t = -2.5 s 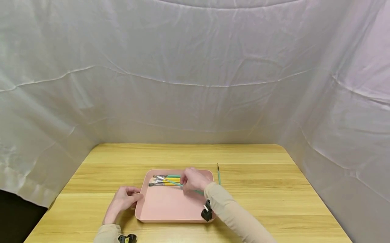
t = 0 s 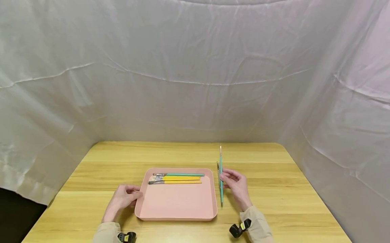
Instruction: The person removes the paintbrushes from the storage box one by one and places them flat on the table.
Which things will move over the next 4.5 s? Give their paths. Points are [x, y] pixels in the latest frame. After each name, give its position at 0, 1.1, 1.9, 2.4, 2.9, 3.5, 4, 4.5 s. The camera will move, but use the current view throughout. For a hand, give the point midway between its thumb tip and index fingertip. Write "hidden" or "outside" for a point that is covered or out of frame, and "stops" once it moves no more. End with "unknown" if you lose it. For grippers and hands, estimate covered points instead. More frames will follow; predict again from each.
teal paintbrush: [221, 175] [225, 184] stops
right hand: [222, 173] [224, 182] [223, 183] [223, 183] [223, 183] [224, 181] [221, 174] [205, 172]

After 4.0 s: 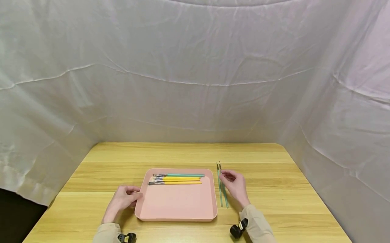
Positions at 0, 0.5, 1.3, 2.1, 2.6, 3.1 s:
right hand: [221, 174] [205, 173] [187, 178] [185, 182] stops

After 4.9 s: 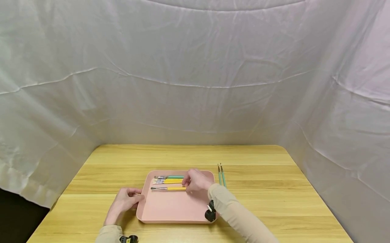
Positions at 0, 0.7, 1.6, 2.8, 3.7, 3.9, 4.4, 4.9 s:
yellow paintbrush with dark bristles: [178, 189] [182, 187] [188, 179] [215, 175] [230, 180] [230, 181] [229, 183] [228, 185]
right hand: [186, 188] [191, 188] [197, 183] [215, 177] [230, 182] stops

